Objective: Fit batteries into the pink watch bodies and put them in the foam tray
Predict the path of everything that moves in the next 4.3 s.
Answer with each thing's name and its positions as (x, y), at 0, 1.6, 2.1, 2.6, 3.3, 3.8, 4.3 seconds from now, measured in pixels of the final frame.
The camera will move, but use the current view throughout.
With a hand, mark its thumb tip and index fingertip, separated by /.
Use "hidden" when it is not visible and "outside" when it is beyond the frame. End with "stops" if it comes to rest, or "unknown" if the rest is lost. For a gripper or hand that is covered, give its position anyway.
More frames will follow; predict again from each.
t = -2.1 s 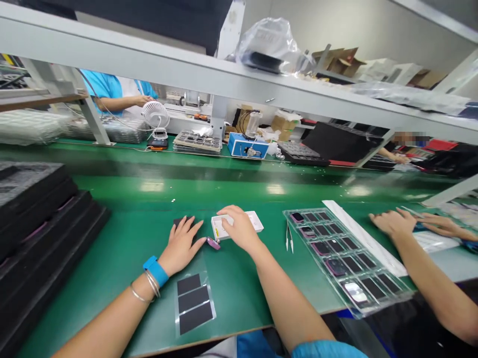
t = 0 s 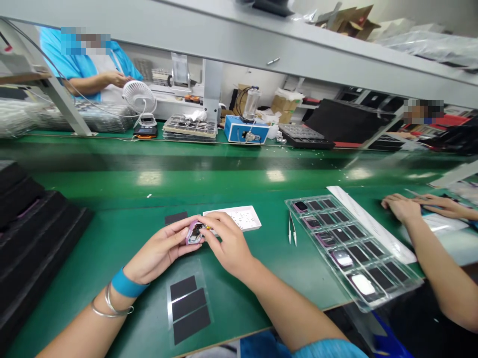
pink watch body with dangling yellow battery: (195, 234) (391, 208) (388, 208) (386, 210) (382, 214) stops
clear strip of black foam pads: (185, 280) hidden hidden (184, 267) (185, 278) (187, 267) (187, 267)
right hand: (205, 229)/(196, 218) (414, 193)/(414, 188) (414, 176)/(416, 170) (340, 178)/(333, 170) (220, 230)/(214, 213) (213, 230)/(205, 229) (212, 231)/(205, 230)

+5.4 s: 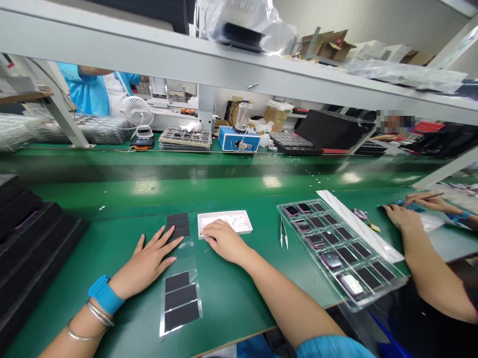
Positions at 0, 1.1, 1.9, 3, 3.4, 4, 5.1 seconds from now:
pink watch body with fitted battery: (305, 208) (303, 205) (183, 238) (178, 247) (181, 244) (183, 251) (183, 252)
left hand: (173, 255)/(183, 238) (173, 253)/(180, 236) (180, 236)/(189, 228) (178, 247)/(186, 231) (182, 244)/(190, 230) (190, 259)/(188, 227) (189, 258)/(189, 226)
right hand: (207, 237)/(199, 237) (302, 201)/(305, 203) (194, 245)/(189, 243) (204, 241)/(196, 241) (204, 239)/(197, 239) (204, 238)/(197, 239) (194, 247)/(191, 245)

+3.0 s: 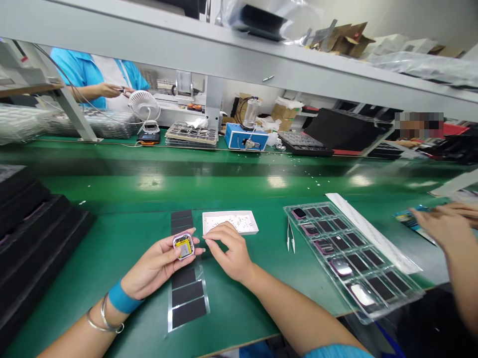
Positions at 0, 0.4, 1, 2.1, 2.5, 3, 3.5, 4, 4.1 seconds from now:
pink watch body with fitted battery: (184, 247) (186, 243) (189, 250) (188, 251) (193, 251) (331, 193) (317, 208) stops
left hand: (184, 246)/(192, 229) (187, 243)/(196, 228) (194, 258)/(194, 225) (194, 257)/(194, 225) (193, 261)/(194, 230) unknown
right hand: (210, 241)/(202, 240) (210, 239)/(202, 239) (210, 238)/(202, 239) (199, 246)/(196, 244) (190, 260)/(194, 254) (329, 194)/(327, 193) (318, 205)/(321, 207) stops

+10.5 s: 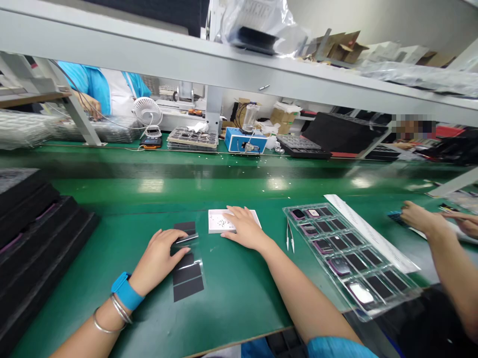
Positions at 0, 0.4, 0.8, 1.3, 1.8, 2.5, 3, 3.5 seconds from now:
pink watch body with dangling yellow battery: hidden hidden hidden hidden (278, 223) (206, 258) (202, 240) (196, 257)
left hand: (188, 247)/(188, 237) (190, 249)/(188, 243) (190, 251)/(188, 238) (186, 256)/(188, 234) (190, 252)/(193, 230) (198, 251)/(205, 239) (193, 241)/(195, 231) (193, 251)/(206, 248)

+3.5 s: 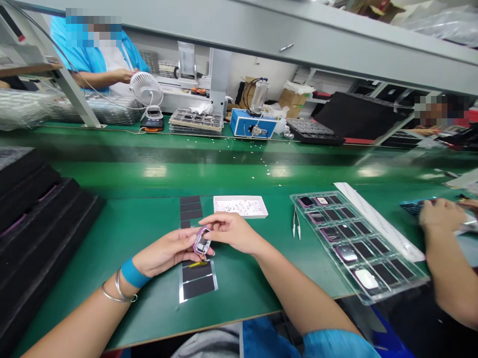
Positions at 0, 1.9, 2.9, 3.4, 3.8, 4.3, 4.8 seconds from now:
pink watch body with dangling yellow battery: (202, 242) hidden (195, 225) (193, 226) (182, 221) (184, 226) (192, 231)

